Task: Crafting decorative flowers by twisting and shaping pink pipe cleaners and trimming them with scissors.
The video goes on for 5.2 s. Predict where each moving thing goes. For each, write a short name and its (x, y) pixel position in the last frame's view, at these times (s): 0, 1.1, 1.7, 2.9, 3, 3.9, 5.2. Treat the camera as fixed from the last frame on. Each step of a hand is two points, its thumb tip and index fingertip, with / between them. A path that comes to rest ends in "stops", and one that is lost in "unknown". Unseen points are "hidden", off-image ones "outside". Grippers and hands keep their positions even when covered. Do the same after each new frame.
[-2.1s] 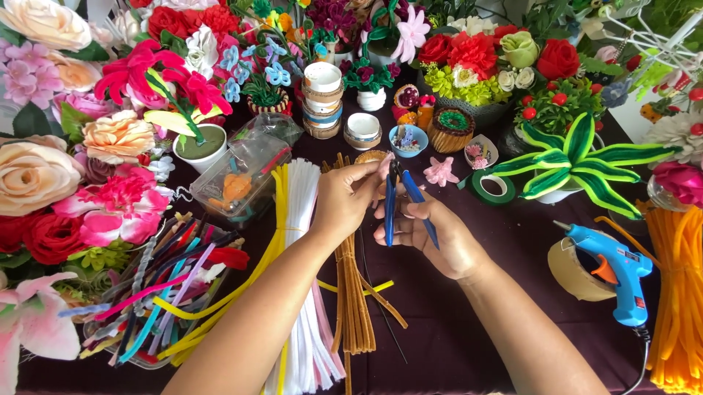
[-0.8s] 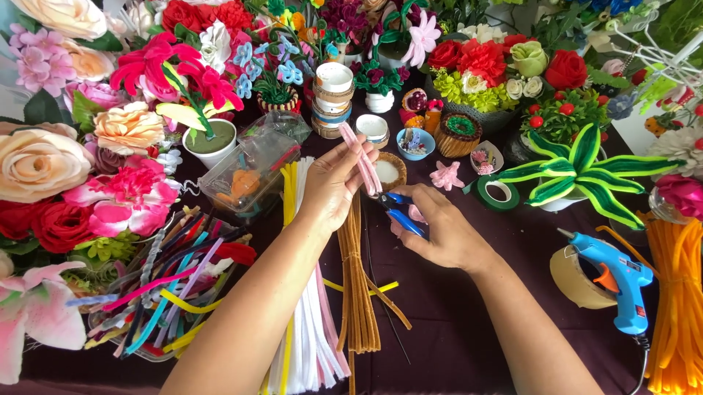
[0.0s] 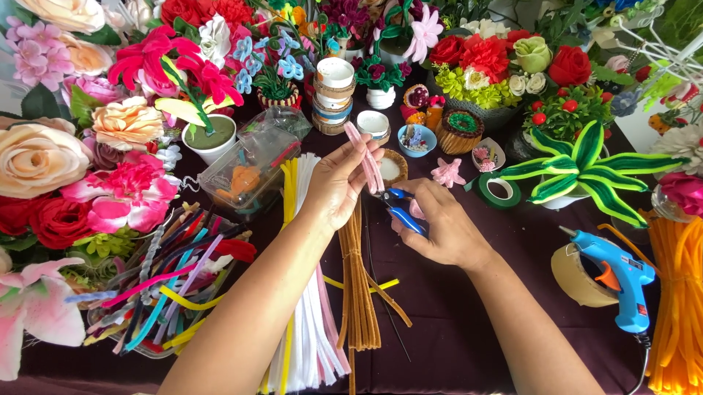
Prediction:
blue-handled wire cutters: (400, 207) (393, 210) (384, 215) (375, 255) stops
bunch of short pink pipe cleaners: (365, 157) (370, 161) (352, 153) (389, 173) (390, 174) (381, 164) (395, 180)
left hand: (365, 146)/(369, 135) (372, 150)/(378, 142) (351, 139)/(352, 128) (396, 161)/(397, 151) (398, 161)/(398, 152) (380, 149)/(381, 143) (402, 164)/(403, 160)
right hand: (394, 225)/(396, 191) (394, 219)/(397, 190) (381, 237)/(383, 196) (392, 203)/(388, 201) (390, 205)/(387, 208) (399, 194)/(394, 196) (406, 190)/(408, 184)

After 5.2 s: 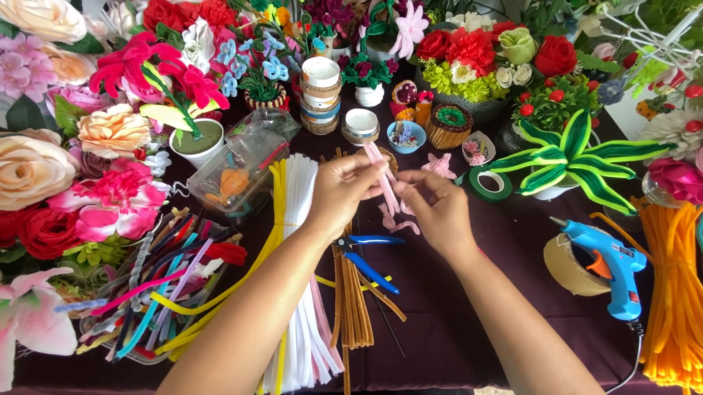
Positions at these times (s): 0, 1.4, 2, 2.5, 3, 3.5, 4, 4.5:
bunch of short pink pipe cleaners: (382, 178) (386, 194) (392, 179) (389, 179) (388, 176) (387, 177) (374, 171) (366, 175)
short pink pipe cleaner piece: hidden (401, 260) (401, 260) (401, 260) (401, 260) (401, 260) (404, 256) (400, 227)
left hand: (388, 161)/(389, 157) (391, 183)/(392, 168) (396, 176)/(394, 163) (398, 170)/(396, 161) (391, 166)/(388, 158) (393, 166)/(390, 158) (375, 159)/(376, 156) (367, 160)/(373, 148)
right hand: (394, 187)/(396, 181) (390, 200)/(388, 197) (391, 188)/(391, 192) (385, 192)/(385, 192) (386, 188)/(381, 196) (383, 191)/(380, 198) (415, 251)/(413, 243) (416, 235)/(407, 238)

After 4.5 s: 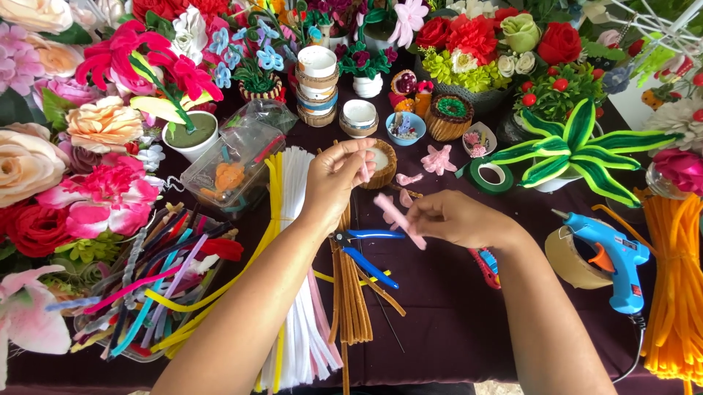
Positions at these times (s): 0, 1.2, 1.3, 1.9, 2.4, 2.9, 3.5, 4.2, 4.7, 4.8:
bunch of short pink pipe cleaners: (365, 168) (378, 181) (378, 182) (391, 178) (391, 176) (386, 174) (387, 175) (404, 193) (386, 186) (389, 186)
short pink pipe cleaner piece: (400, 222) (387, 185) (386, 185) hidden hidden hidden hidden hidden hidden hidden
left hand: (366, 153)/(371, 140) (388, 168)/(389, 161) (389, 168)/(389, 162) (395, 180)/(395, 162) (399, 173)/(398, 165) (393, 162)/(397, 164) (391, 160)/(395, 160) (377, 171)/(388, 169) (393, 173)/(398, 162) (396, 174)/(398, 162)
right hand: (416, 229)/(406, 232) (390, 193)/(387, 186) (391, 191)/(385, 181) (384, 189)/(382, 192) (389, 188)/(391, 190) (395, 180)/(386, 192) (386, 186)/(380, 194) (403, 194)/(399, 191) (390, 198)/(389, 199) (391, 200)/(389, 198)

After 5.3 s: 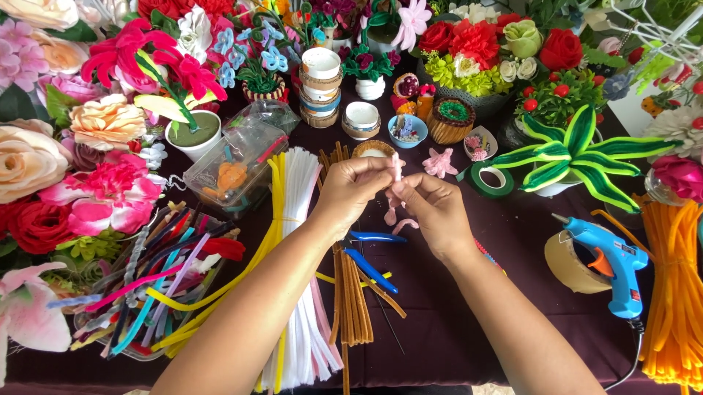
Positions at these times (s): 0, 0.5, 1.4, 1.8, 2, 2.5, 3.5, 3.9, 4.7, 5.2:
bunch of short pink pipe cleaners: (397, 176) (394, 172) (395, 175) (397, 174) (403, 171) (393, 169) (380, 176) (381, 179) (408, 178) (435, 161)
left hand: (399, 170)/(402, 157) (400, 163)/(401, 158) (400, 171)/(399, 164) (398, 167)/(400, 164) (393, 169)/(397, 165) (380, 164)/(379, 128) (381, 176)/(390, 157) (380, 177)/(390, 158) (389, 185)/(391, 164) (376, 226)/(378, 225)
right hand: (385, 185)/(385, 194) (394, 180)/(395, 185) (393, 183)/(392, 183) (402, 181)/(400, 181) (405, 180)/(401, 182) (409, 180)/(411, 177) (399, 193)/(395, 189) (396, 192)/(393, 192) (401, 185)/(400, 185) (425, 162)/(430, 164)

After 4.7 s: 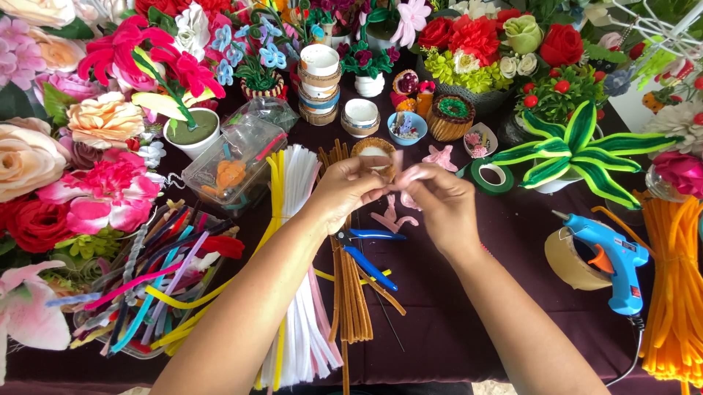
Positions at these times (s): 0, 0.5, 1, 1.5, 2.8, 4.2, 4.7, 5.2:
bunch of short pink pipe cleaners: (408, 176) (434, 158) (428, 158) (398, 172) (394, 173) (398, 180) (408, 175) (414, 175)
folded pink pipe cleaner piece: (383, 222) (384, 225) (386, 173) hidden hidden hidden hidden hidden
left hand: (389, 182)/(390, 161) (376, 223)/(378, 223) (387, 179)/(389, 179) (396, 176)/(400, 174) (384, 156)/(380, 137) (399, 174)/(396, 157) (391, 169)/(394, 161) (419, 198)/(408, 188)
right hand: (400, 182)/(400, 182) (425, 159)/(430, 161) (416, 166)/(418, 162) (389, 181)/(390, 180) (396, 188)/(401, 181) (388, 185)/(390, 179) (416, 166)/(418, 169) (410, 173)/(410, 179)

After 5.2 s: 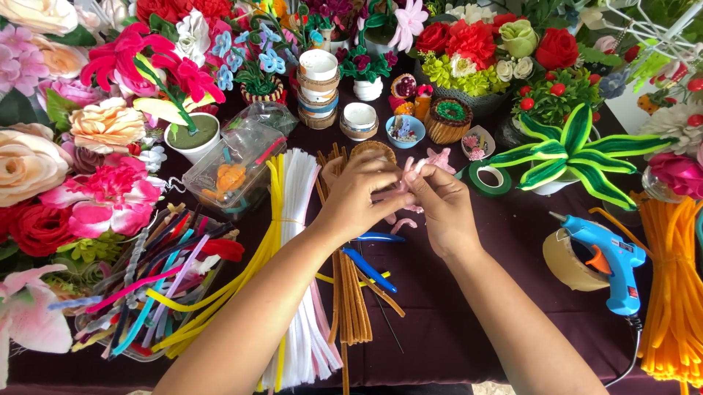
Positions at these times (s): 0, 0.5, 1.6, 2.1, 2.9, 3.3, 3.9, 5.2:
bunch of short pink pipe cleaners: (412, 177) (412, 178) (425, 172) (413, 175) (384, 163) (388, 161) (386, 162) (409, 178)
left hand: (417, 199)/(406, 189) (413, 191)/(409, 201) (385, 202)/(411, 172) (408, 189)/(416, 186) (389, 162)/(398, 161) (395, 166)/(402, 161) (389, 163)/(396, 161) (403, 196)/(410, 192)
right hand: (408, 175)/(408, 181) (415, 168)/(418, 174) (434, 157)/(436, 166) (410, 171)/(413, 178) (392, 174)/(380, 189) (393, 175)/(387, 187) (391, 182)/(379, 199) (407, 176)/(408, 182)

